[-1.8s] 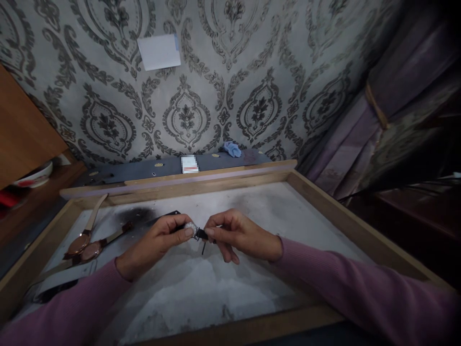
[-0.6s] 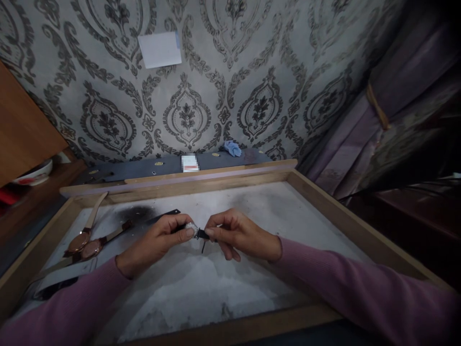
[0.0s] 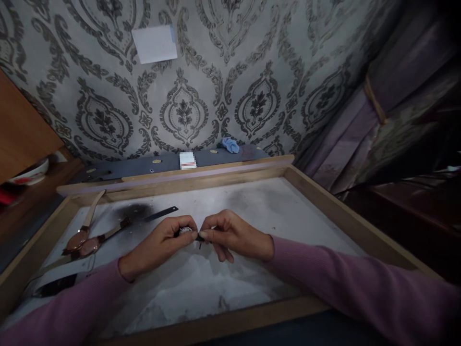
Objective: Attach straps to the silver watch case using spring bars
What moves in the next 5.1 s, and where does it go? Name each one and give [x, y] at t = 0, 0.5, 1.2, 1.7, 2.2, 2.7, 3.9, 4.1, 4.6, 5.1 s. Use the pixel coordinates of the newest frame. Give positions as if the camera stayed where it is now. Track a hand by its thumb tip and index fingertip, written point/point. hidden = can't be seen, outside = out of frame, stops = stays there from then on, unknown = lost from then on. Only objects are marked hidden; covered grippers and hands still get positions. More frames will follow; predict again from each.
silver watch with black straps: [189, 233] [185, 230] [182, 227] [183, 229] [187, 233] [181, 228] [187, 233] stops
thin metal spring bar tool: hidden [204, 233] [205, 231] [199, 231] [202, 236] [212, 221] [212, 246] [214, 248] hidden hidden
left hand: [198, 231]/[196, 242] [194, 228]/[189, 239] [191, 225]/[185, 237] [194, 228]/[190, 241] [195, 230]/[190, 242] [193, 228]/[188, 237] [199, 239]/[198, 240] [200, 235]/[197, 242] [199, 235]/[197, 247] [196, 239]/[196, 237]
right hand: [195, 239]/[205, 244] [198, 217]/[204, 242] [199, 212]/[202, 250] [199, 229]/[201, 251] [203, 242]/[206, 241] [207, 223]/[214, 224] [204, 240]/[208, 246] [204, 242]/[207, 248] [200, 241]/[209, 248] [198, 234]/[210, 240]

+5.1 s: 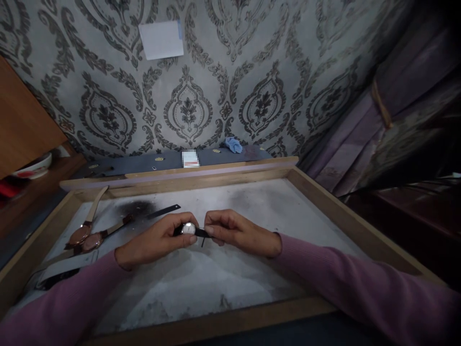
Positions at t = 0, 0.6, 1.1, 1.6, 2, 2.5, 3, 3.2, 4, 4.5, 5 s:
silver watch with black straps: [189, 230] [191, 228] [191, 228] [192, 226] [192, 227] [192, 229] [194, 225] [193, 220] [195, 219] [194, 221] [193, 223]
left hand: [199, 237]/[199, 236] [201, 234]/[197, 238] [202, 232]/[198, 238] [202, 232]/[197, 237] [202, 234]/[198, 238] [202, 232]/[196, 238] [202, 227]/[197, 233] [201, 223]/[198, 228] [205, 222]/[198, 227] [205, 225]/[199, 230] [202, 229]/[200, 232]
right hand: [202, 232]/[214, 239] [201, 232]/[219, 239] [202, 231]/[218, 239] [203, 228]/[218, 239] [202, 229]/[218, 238] [203, 231]/[220, 240] [203, 229]/[219, 238] [204, 224]/[218, 235] [205, 221]/[220, 232] [207, 222]/[218, 233] [206, 224]/[210, 235]

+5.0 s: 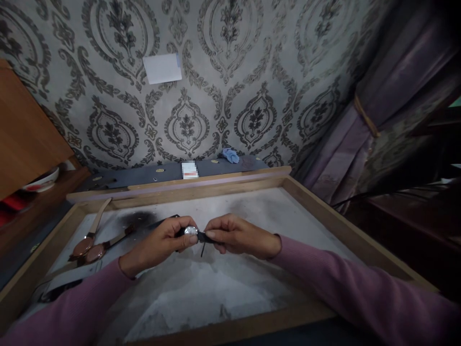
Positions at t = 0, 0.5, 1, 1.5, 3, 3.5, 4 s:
silver watch with black straps: [192, 232] [192, 238] [191, 245] [192, 249] [197, 257] [198, 259] [197, 254]
left hand: [200, 237]/[199, 240] [203, 242]/[200, 250] [202, 250]/[202, 256] [202, 255]/[197, 261] [197, 259]/[195, 268] [198, 261]/[196, 271] [196, 253]/[192, 266]
right hand: [203, 233]/[208, 243] [204, 237]/[203, 256] [205, 244]/[205, 266] [205, 247]/[214, 266] [203, 253]/[215, 271] [203, 260]/[217, 275] [202, 252]/[214, 268]

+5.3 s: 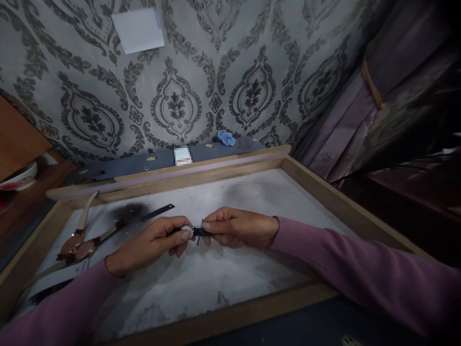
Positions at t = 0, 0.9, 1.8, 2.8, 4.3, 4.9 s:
silver watch with black straps: [188, 232] [190, 229] [186, 222] stops
left hand: [194, 233]/[192, 246] [196, 224]/[193, 240] [192, 218]/[188, 234] [192, 220]/[191, 235] [192, 221]/[191, 235] [189, 218]/[187, 232]
right hand: [198, 223]/[208, 243] [196, 230]/[202, 239] [200, 216]/[211, 233] [200, 219]/[206, 237] [200, 218]/[206, 235] [199, 218]/[205, 232]

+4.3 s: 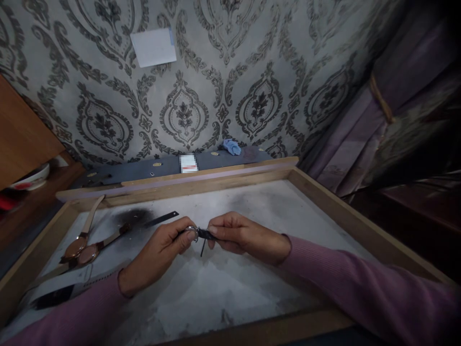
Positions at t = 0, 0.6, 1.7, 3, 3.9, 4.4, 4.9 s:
silver watch with black straps: [192, 233] [192, 231] [192, 231] [192, 236] [194, 239] [193, 242] [189, 236]
left hand: [197, 231]/[195, 246] [194, 228]/[191, 242] [195, 229]/[192, 245] [197, 234]/[193, 248] [202, 238]/[201, 251] [204, 240]/[200, 254] [199, 235]/[192, 251]
right hand: [205, 228]/[211, 247] [205, 229]/[210, 243] [203, 230]/[203, 244] [204, 234]/[208, 250] [204, 241]/[221, 253] [201, 244]/[213, 259] [212, 201]/[200, 235]

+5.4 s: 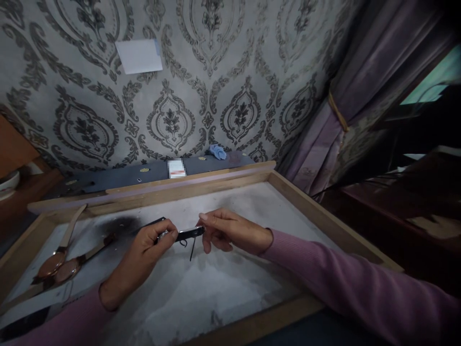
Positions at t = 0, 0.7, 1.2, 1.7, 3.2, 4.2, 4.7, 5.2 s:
silver watch with black straps: [171, 235] [180, 245] [181, 250] [180, 245] [179, 244] [178, 244] [177, 243] [178, 248]
thin metal spring bar tool: [198, 223] [195, 233] [193, 240] hidden [192, 238] stops
left hand: [179, 230]/[172, 246] [191, 243]/[190, 259] [193, 252]/[194, 258] [188, 244]/[190, 257] [188, 241]/[193, 255] [186, 242]/[186, 256] [184, 242]/[187, 255] [186, 248]/[190, 260]
right hand: [195, 214]/[201, 235] [189, 238]/[198, 259] [192, 245]/[199, 265] [192, 239]/[199, 260] [192, 239]/[200, 259] [191, 239]/[199, 260] [192, 239]/[199, 259] [191, 244]/[202, 264]

